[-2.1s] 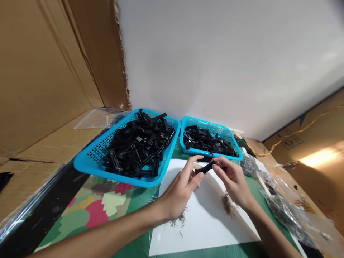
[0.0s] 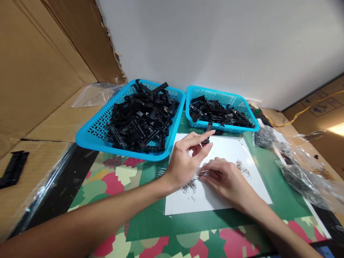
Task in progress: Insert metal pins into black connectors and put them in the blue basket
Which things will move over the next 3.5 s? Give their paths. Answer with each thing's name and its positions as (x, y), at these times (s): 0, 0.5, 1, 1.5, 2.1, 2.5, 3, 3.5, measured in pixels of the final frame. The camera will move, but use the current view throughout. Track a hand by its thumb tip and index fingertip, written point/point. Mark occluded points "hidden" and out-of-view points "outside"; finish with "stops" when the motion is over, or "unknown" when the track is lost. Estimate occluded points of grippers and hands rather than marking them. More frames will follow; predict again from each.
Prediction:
black plastic connector: (207, 135) (212, 140) (211, 141) (215, 138) (218, 141) (218, 147) (213, 152) (215, 152)
thin metal rod tool: (204, 172) (211, 171) (220, 170) (240, 170) (240, 168) (236, 166) (237, 151) (238, 138)
left hand: (213, 144)/(215, 131) (217, 148)/(216, 153) (212, 142)/(207, 156) (212, 144)/(212, 138) (214, 147)/(212, 149) (214, 147)/(213, 152) (209, 154)/(210, 151) (211, 157)/(213, 155)
right hand: (202, 176)/(198, 177) (218, 149)/(219, 155) (221, 156)/(210, 152) (221, 152)/(219, 152) (218, 154)/(216, 156) (221, 149)/(216, 153) (223, 156)/(212, 155) (226, 142)/(227, 141)

